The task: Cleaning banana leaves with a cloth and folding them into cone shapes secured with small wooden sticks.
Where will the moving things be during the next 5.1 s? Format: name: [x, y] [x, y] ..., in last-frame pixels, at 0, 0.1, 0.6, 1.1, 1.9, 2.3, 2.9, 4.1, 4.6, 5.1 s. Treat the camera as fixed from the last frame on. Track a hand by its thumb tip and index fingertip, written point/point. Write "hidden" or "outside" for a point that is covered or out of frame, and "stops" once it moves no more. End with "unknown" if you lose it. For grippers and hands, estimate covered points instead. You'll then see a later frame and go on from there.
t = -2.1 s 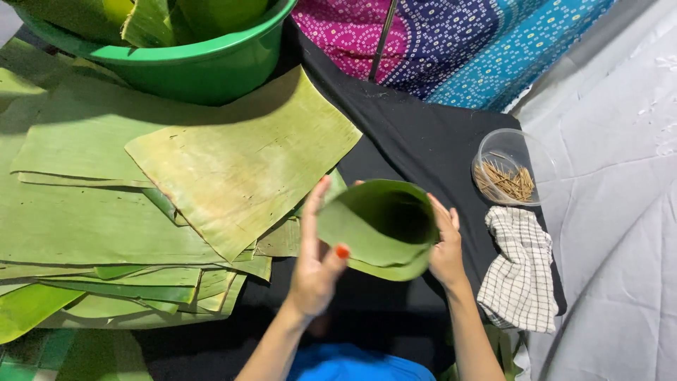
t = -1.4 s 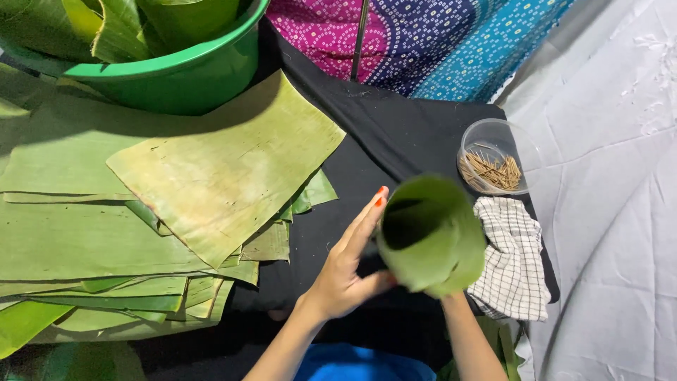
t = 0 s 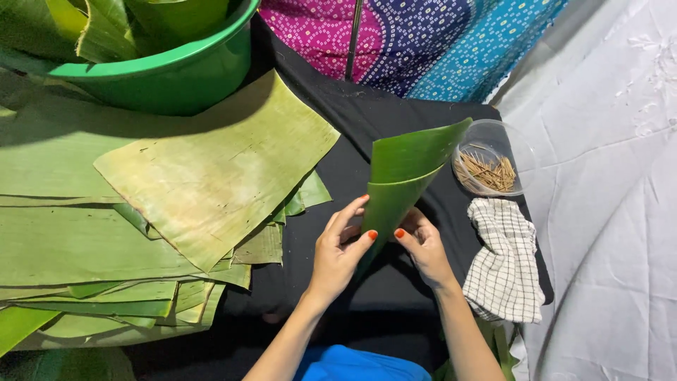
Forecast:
rolled green banana leaf cone: [397, 190] [395, 191] [371, 169] [213, 3] outside outside [74, 2] stops
yellow-tinged banana leaf sheet: [217, 169] [217, 169] [217, 169] [217, 169] [217, 169] [217, 169] [217, 169] [217, 169] [235, 177] [207, 187]
left hand: [377, 232]/[366, 196] [380, 236]/[357, 193] [340, 234]/[330, 186] [223, 123]/[178, 63] [174, 94]/[115, 33] [194, 98]/[152, 52] [144, 176]/[122, 148] [194, 206]/[165, 201] [178, 206]/[171, 210] [142, 206]/[132, 206]
right hand: [394, 229]/[392, 206] [394, 229]/[390, 214] [376, 229]/[384, 188] [266, 138]/[265, 94] [173, 69]/[166, 3] [181, 67]/[161, 11] [180, 88]/[150, 39] [242, 183]/[232, 176] [323, 139]/[334, 129] [311, 145]/[325, 132]

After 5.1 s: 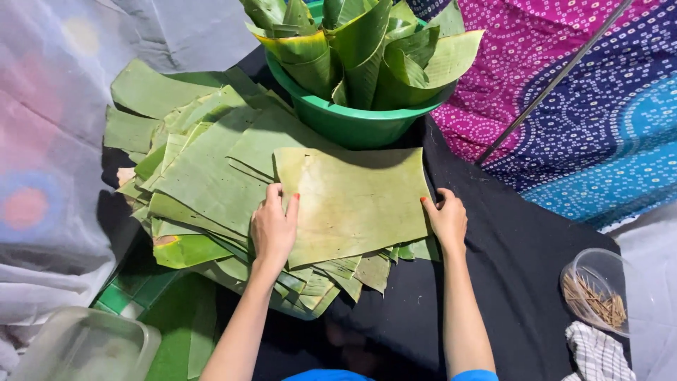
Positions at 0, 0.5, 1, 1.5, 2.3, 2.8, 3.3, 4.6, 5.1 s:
yellow-tinged banana leaf sheet: [352, 203] [298, 177] [272, 180] [273, 183] [381, 218] [394, 247] [397, 255] [459, 296] [455, 295]
white checkered cloth: [600, 356] [600, 356] [600, 356] [600, 356] [600, 356] [600, 356] [600, 356] outside [492, 308]
left hand: [294, 196]/[285, 193] [213, 145]/[199, 128] [191, 151]/[175, 133] [176, 177]/[164, 168] [285, 170]/[282, 173] [310, 204]/[303, 190] [326, 214]/[317, 201] [393, 286]/[390, 248] [398, 288]/[395, 253]
right hand: [423, 200]/[437, 193] [397, 196]/[397, 194] [358, 212]/[359, 217] [363, 212]/[361, 219] [478, 275]/[473, 273] [478, 293]/[472, 290] [484, 301]/[478, 296] outside/[633, 369] [465, 297]/[490, 282]

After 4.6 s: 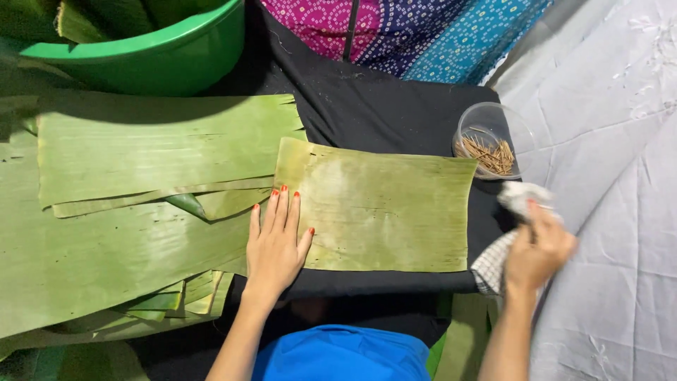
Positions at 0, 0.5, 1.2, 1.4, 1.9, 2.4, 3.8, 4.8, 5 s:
yellow-tinged banana leaf sheet: [376, 210] [371, 211] [375, 212] [369, 212] [370, 215] [389, 212] [357, 221] [360, 208] [362, 206]
white checkered cloth: [510, 233] [383, 225] [369, 215] [397, 220] [393, 223] [332, 223] [504, 243] [497, 248] [495, 246]
left hand: [311, 230]/[292, 194] [317, 230]/[301, 195] [297, 228]/[296, 195] [302, 228]/[296, 195] [304, 229]/[297, 198] [304, 232]/[301, 199] [271, 180]/[274, 171] [309, 224]/[277, 185] [304, 219]/[268, 186]
right hand: [532, 228]/[531, 203] [383, 208]/[401, 182] [363, 196]/[376, 170] [390, 201]/[411, 175] [380, 199]/[393, 174] [309, 203]/[312, 171] [447, 208]/[451, 199] [483, 226]/[522, 205] [493, 228]/[506, 206]

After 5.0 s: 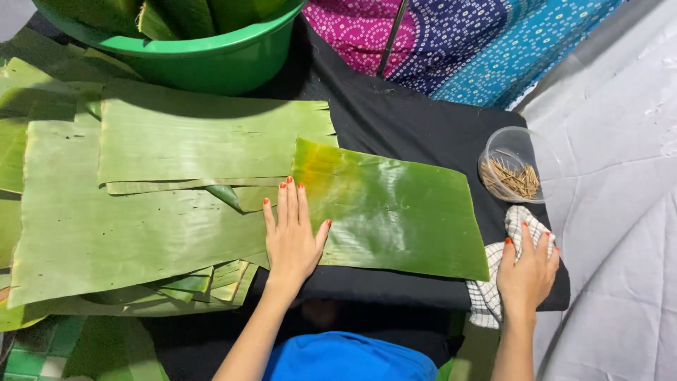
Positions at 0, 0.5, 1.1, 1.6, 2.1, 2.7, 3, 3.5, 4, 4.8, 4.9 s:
yellow-tinged banana leaf sheet: [386, 213] [383, 211] [387, 211] [392, 211] [384, 211] [387, 212] [383, 209] [385, 213] [384, 218] [405, 195] [412, 171]
white checkered cloth: [511, 265] [575, 245] [380, 211] [351, 226] [442, 226] [402, 220] [477, 243] [522, 264] [540, 279] stops
left hand: [328, 221]/[297, 187] [328, 221]/[298, 187] [327, 218]/[303, 185] [319, 216]/[302, 189] [316, 217]/[302, 186] [316, 217]/[303, 186] [316, 216]/[302, 186] [314, 219]/[300, 189] [303, 217]/[286, 174] [290, 183]/[293, 174] [286, 187]/[287, 177]
right hand: [509, 246]/[524, 226] [624, 235]/[642, 197] [350, 200]/[360, 170] [321, 226]/[311, 196] [414, 208]/[429, 183] [354, 209]/[363, 178] [457, 233]/[447, 201] [507, 248]/[499, 222] [461, 225]/[475, 208] [504, 219]/[515, 210] [536, 221]/[554, 211]

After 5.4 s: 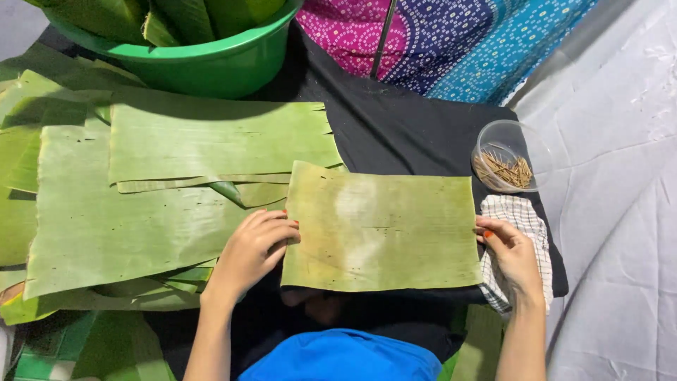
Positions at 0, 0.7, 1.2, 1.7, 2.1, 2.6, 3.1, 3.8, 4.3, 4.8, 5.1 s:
yellow-tinged banana leaf sheet: [381, 230] [393, 227] [374, 218] [370, 219] [374, 223] [370, 220] [371, 211] [372, 222] [373, 209] [370, 219] [376, 216]
left hand: [284, 242]/[297, 235] [326, 227]/[325, 231] [346, 198]/[358, 201] [346, 209]/[351, 204] [355, 222]/[366, 217] [357, 217]/[370, 213] [329, 203]/[324, 178] [251, 264]/[295, 248] [316, 230]/[318, 228] [350, 211]/[355, 211] [355, 233]/[361, 212]
right hand: [483, 233]/[478, 221] [464, 230]/[474, 207] [413, 271]/[397, 247] [409, 270]/[396, 247] [384, 270]/[398, 200] [367, 273]/[412, 190] [381, 276]/[420, 190] [437, 226]/[448, 210] [457, 230]/[450, 207] [403, 268]/[377, 245] [387, 282]/[408, 197]

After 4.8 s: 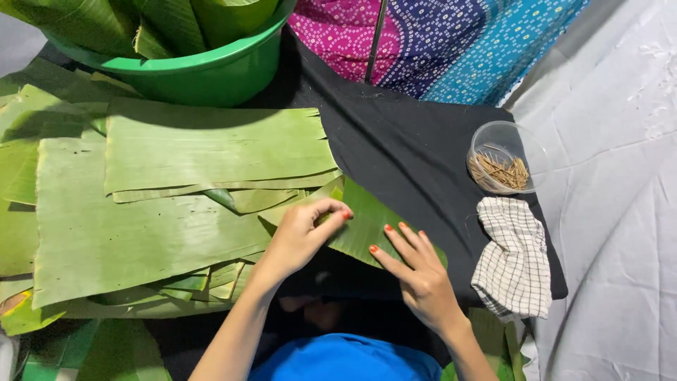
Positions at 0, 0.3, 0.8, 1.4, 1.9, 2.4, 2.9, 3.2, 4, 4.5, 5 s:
yellow-tinged banana leaf sheet: [365, 224] [371, 221] [376, 219] [380, 214] [380, 210] [379, 205] [373, 206] [374, 217] [376, 225] [373, 227] [370, 233]
left hand: [343, 218]/[348, 217] [349, 239]/[354, 217] [339, 245]/[340, 185] [307, 227]/[346, 212] [360, 226]/[363, 243] [384, 239]/[380, 241] [392, 241]/[367, 248] [382, 244]/[363, 248] [353, 241]/[344, 228] [368, 240]/[345, 240] [376, 239]/[349, 242]
right hand: [400, 273]/[373, 250] [384, 288]/[403, 201] [395, 257]/[407, 195] [387, 261]/[400, 201] [376, 259]/[393, 210] [377, 258]/[401, 213] [374, 256]/[399, 213] [369, 271]/[389, 221] [378, 260]/[388, 223] [371, 267]/[382, 230] [353, 269]/[365, 235]

